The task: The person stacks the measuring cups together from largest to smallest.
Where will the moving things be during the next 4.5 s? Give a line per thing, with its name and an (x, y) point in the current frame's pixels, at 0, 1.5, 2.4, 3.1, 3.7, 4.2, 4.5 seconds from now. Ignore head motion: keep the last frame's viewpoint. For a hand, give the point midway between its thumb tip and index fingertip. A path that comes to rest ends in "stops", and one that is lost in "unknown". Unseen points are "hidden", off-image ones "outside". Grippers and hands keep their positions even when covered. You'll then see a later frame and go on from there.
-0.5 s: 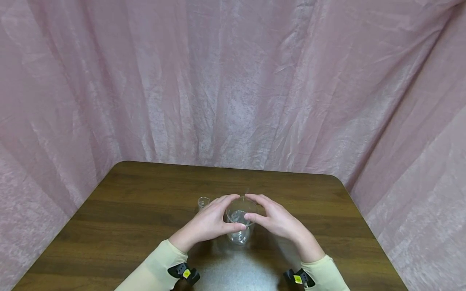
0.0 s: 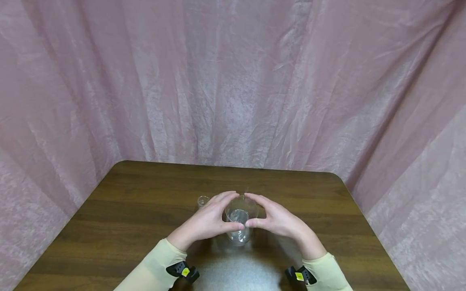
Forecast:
left hand: (239, 209) (225, 208) (215, 205) (208, 198) stops

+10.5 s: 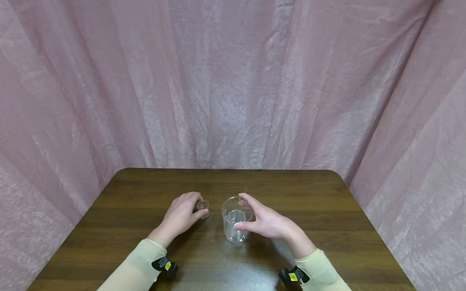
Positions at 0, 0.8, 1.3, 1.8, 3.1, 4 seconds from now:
small clear measuring cup: (203, 208) (209, 203) (211, 200) (214, 199) (223, 200) (230, 203)
left hand: (203, 207) (210, 202) (212, 200) (215, 198) (223, 199) (230, 202)

